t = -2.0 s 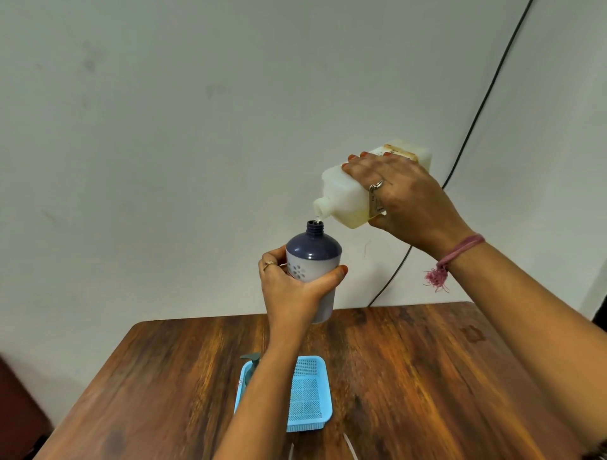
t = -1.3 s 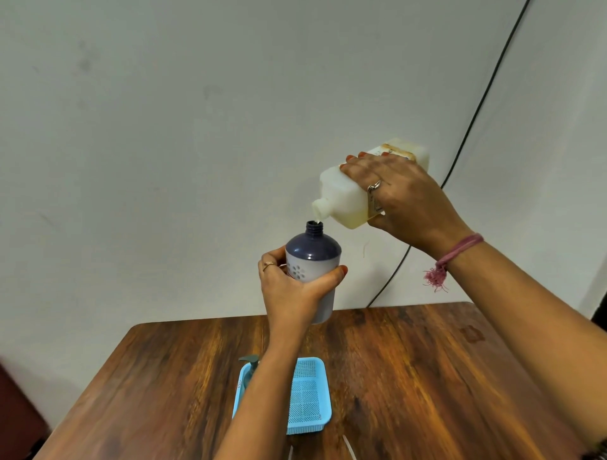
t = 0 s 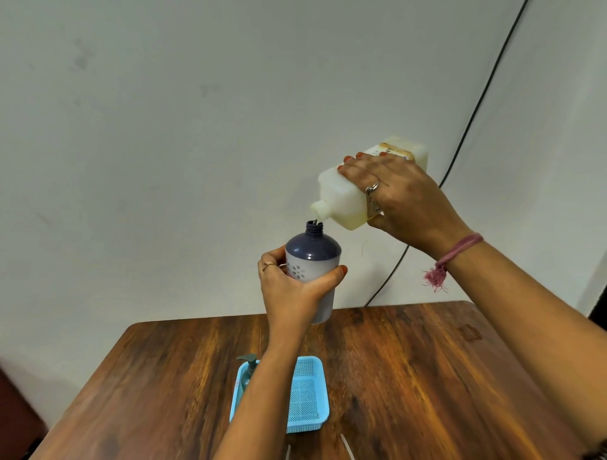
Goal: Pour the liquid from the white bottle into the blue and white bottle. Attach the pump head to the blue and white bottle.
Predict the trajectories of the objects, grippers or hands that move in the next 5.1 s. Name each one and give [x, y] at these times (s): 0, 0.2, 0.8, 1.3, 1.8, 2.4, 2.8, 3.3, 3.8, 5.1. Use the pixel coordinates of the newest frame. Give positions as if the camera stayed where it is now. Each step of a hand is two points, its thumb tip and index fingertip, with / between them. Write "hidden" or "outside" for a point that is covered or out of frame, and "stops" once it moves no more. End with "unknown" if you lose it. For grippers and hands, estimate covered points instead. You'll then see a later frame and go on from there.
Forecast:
white square plastic bottle: [363, 186] [363, 186] [364, 185] [364, 184] [358, 203] [306, 276] [305, 375] outside outside outside
blue and white round bottle: [313, 267] [313, 267] [314, 268] [313, 268] [307, 273] [249, 315] [217, 396] outside outside [244, 380]
small white pump head: [287, 452] [287, 452] [287, 452] [287, 452] [287, 452] [287, 452] [287, 452] [287, 452] [287, 452] [282, 343]
left hand: [343, 271]/[292, 245] [344, 271]/[292, 246] [345, 272]/[293, 246] [344, 273]/[292, 246] [338, 277]/[286, 252] [276, 328]/[234, 293] [235, 420]/[209, 372] outside/[202, 449] outside [264, 392]/[232, 356]
right hand: [370, 211]/[348, 166] [372, 209]/[348, 165] [370, 212]/[347, 167] [370, 208]/[347, 165] [362, 231]/[346, 181] [292, 301]/[310, 254] [282, 391]/[316, 355] outside outside [293, 341]/[292, 323]

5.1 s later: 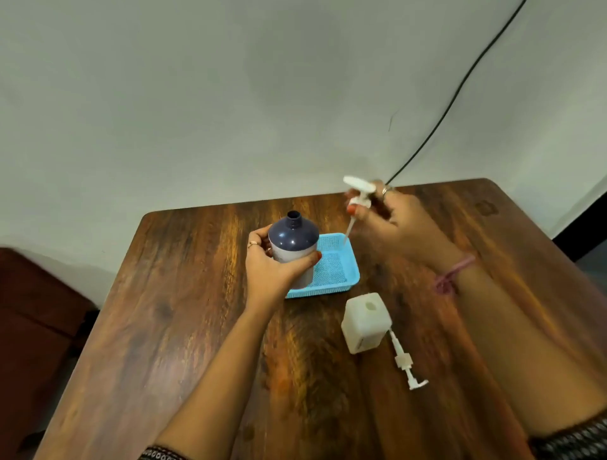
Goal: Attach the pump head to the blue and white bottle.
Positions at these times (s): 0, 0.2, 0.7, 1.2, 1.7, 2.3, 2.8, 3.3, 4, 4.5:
blue and white round bottle: [294, 248] [320, 211] [359, 155] [372, 135] [375, 137] [381, 148] [381, 152] [383, 153] [387, 165] [378, 167]
small white pump head: [359, 202] [396, 103] outside [383, 48] [378, 65] [386, 77] [382, 87] [385, 87] [391, 106] [386, 109]
left hand: [317, 258]/[278, 228] [341, 219]/[297, 190] [380, 160]/[326, 134] [395, 139]/[338, 114] [401, 138]/[339, 117] [410, 147]/[344, 126] [410, 151]/[343, 133] [410, 154]/[345, 135] [417, 166]/[350, 144] [402, 165]/[348, 151]
right hand: [352, 207]/[347, 190] [397, 95]/[392, 88] outside [387, 46]/[377, 36] [373, 80]/[376, 71] [372, 97]/[367, 79] [380, 111]/[365, 85] [370, 114]/[369, 91] [383, 126]/[364, 108] [369, 131]/[366, 109]

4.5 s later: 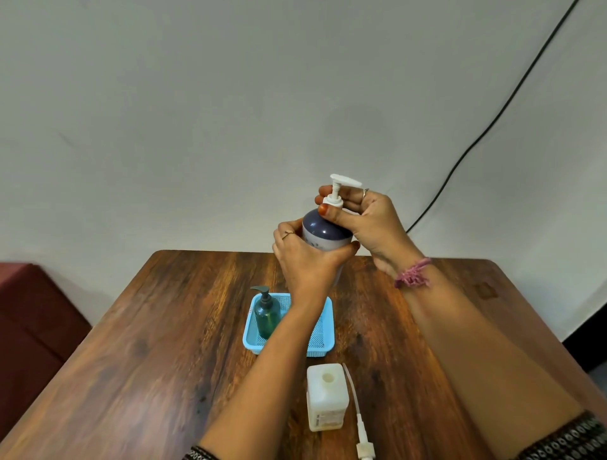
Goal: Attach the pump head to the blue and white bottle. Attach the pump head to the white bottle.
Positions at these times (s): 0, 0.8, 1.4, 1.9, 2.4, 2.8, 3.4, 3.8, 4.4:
white square plastic bottle: [327, 396] [327, 396] [327, 396] [327, 396] [327, 396] [327, 394] [303, 366] [299, 316] [321, 267]
blue and white round bottle: [326, 241] [325, 260] [309, 304] [309, 315] [308, 319] stops
small white pump head: [335, 193] [334, 229] [314, 282] [312, 295] stops
white pump head with cream collar: [362, 433] [362, 433] [362, 433] [362, 433] [362, 433] [363, 441] [379, 367] [370, 186] [325, 182]
left hand: [356, 241]/[308, 223] [348, 275]/[308, 247] [272, 323]/[266, 309] [278, 324]/[275, 310] [305, 374]/[287, 338] [334, 431]/[311, 361] [316, 382]/[293, 342] [312, 325]/[287, 287] [337, 272]/[309, 239]
right hand: [321, 209]/[323, 191] [313, 273]/[324, 234] [305, 315]/[311, 283] [308, 328]/[310, 298] [352, 354]/[346, 334] [378, 456]/[353, 450] [375, 371]/[364, 356] [372, 172]/[364, 161] [318, 192]/[316, 171]

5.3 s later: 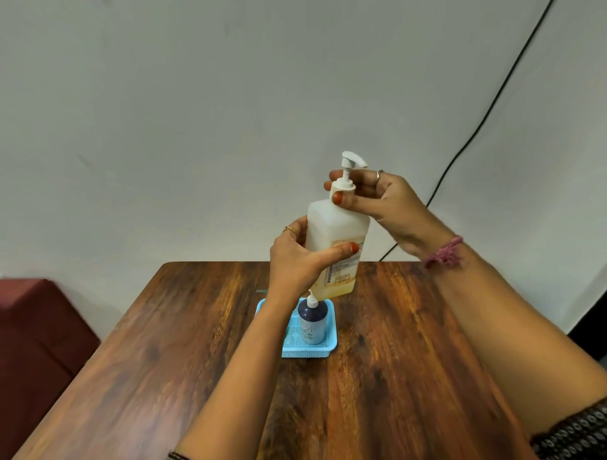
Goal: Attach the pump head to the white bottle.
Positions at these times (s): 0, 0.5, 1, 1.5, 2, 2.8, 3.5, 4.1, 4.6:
white square plastic bottle: [336, 247] [339, 253] [315, 255] [281, 249] [265, 260] [378, 272] [499, 267] stops
white pump head with cream collar: [345, 180] [344, 190] [316, 195] [278, 190] [261, 197] [385, 224] [502, 238] [500, 246] [499, 247]
left hand: [353, 245]/[319, 218] [356, 250]/[322, 226] [332, 255]/[300, 231] [293, 250]/[272, 222] [273, 263]/[265, 236] [392, 280]/[369, 249] [502, 272]/[490, 260] [502, 273]/[478, 259] [500, 275]/[478, 260]
right hand: [335, 200]/[334, 179] [331, 209]/[340, 189] [311, 212]/[318, 191] [281, 207]/[280, 185] [261, 211]/[263, 196] [397, 276]/[404, 255] [514, 273]/[509, 257] [511, 275]/[506, 263] [507, 274]/[505, 264]

